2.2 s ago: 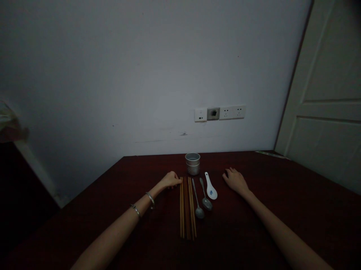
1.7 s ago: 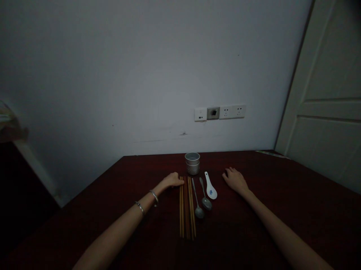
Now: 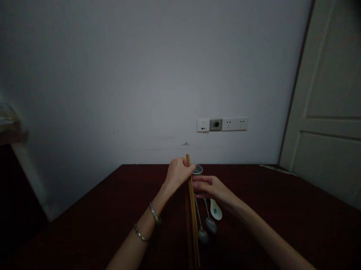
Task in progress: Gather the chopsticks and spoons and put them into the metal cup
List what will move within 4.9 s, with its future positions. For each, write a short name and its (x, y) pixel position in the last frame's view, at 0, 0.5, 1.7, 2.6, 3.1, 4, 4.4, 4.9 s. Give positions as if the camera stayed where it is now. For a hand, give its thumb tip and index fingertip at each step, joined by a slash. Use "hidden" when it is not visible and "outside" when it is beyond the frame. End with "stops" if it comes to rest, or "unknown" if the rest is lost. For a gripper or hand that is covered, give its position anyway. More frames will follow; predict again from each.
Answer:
pair of light wooden chopsticks: (192, 199) (194, 200) (198, 189) (197, 185) (199, 187) (198, 183) (197, 178) (198, 139)
left hand: (191, 166)/(187, 170) (193, 168)/(189, 171) (202, 167)/(200, 166) (202, 170)/(202, 169) (203, 172)/(203, 173) (202, 172)/(203, 171) (202, 170)/(201, 169) (178, 159)/(177, 161)
right hand: (194, 183)/(191, 180) (190, 190)/(189, 194) (197, 188)/(191, 186) (198, 158)/(195, 153) (199, 159)/(195, 155) (196, 161)/(196, 161) (196, 159)/(196, 159) (200, 124)/(200, 124)

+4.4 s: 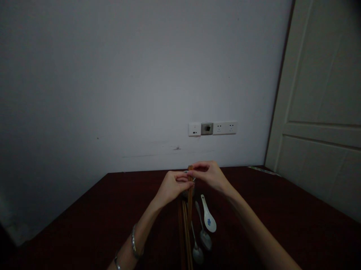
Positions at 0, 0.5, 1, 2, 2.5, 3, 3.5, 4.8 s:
pair of light wooden chopsticks: (190, 197) (191, 151) (185, 162) (183, 169) stops
left hand: (195, 184)/(195, 182) (169, 169)/(169, 169) (163, 175)/(164, 176) (188, 190)/(179, 172) (188, 189)/(182, 174) (188, 190)/(182, 174) (188, 191)/(181, 174) (174, 198)/(173, 199)
right hand: (188, 173)/(189, 171) (192, 131)/(192, 131) (182, 145)/(183, 145) (180, 154)/(181, 152) (180, 154)/(181, 152) (180, 157)/(181, 154) (181, 158)/(182, 154) (218, 201)/(217, 196)

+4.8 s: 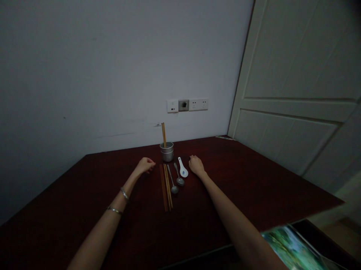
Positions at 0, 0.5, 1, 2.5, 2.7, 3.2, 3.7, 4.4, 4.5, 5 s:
pair of reddish-brown chopsticks: (164, 187) (164, 187) (164, 187) (161, 190) (160, 179) (166, 163) (168, 160) (164, 160) (163, 159) (165, 157)
left hand: (155, 163)/(154, 164) (162, 174)/(159, 178) (164, 173)/(160, 176) (164, 172)/(158, 171) (161, 162)/(155, 162) (166, 145)/(162, 148) (169, 142)/(165, 143) (164, 139)/(166, 140) (164, 139)/(166, 139) (167, 141)/(170, 141)
right hand: (190, 160)/(189, 158) (190, 161)/(189, 160) (189, 161)/(189, 159) (190, 161)/(189, 158) (185, 155)/(183, 151) (161, 163)/(160, 163) (164, 161)/(161, 161) (166, 161)/(162, 154) (171, 147)/(167, 142) (164, 135)/(161, 129)

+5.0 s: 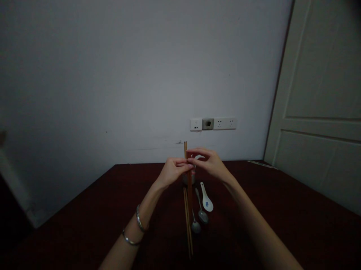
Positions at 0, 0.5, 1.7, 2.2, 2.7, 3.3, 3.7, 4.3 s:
pair of reddish-brown chopsticks: (190, 185) (193, 184) (187, 168) (192, 136) (190, 150) (189, 157) stops
left hand: (193, 166)/(196, 165) (196, 169)/(198, 170) (189, 153)/(190, 151) (183, 155)/(177, 147) (189, 168)/(183, 157) (191, 169)/(188, 160) stops
right hand: (191, 160)/(186, 152) (193, 160)/(188, 156) (185, 167)/(185, 169) (191, 134)/(191, 136) (189, 147)/(190, 149) (187, 155)/(188, 156) stops

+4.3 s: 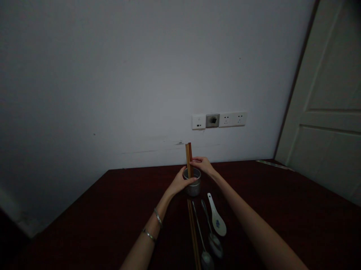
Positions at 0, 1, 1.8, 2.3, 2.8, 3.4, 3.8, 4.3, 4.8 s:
pair of light wooden chopsticks: (193, 237) (193, 237) (193, 237) (193, 237) (193, 237) (194, 239) (194, 238) (190, 219) (198, 199)
left hand: (196, 179)/(191, 166) (170, 158)/(169, 160) (194, 217)/(187, 225) (194, 219)/(189, 220) (199, 221)/(192, 217) (197, 221)/(190, 214) (196, 221)/(190, 214) (194, 199)/(187, 198) (198, 180)/(194, 183)

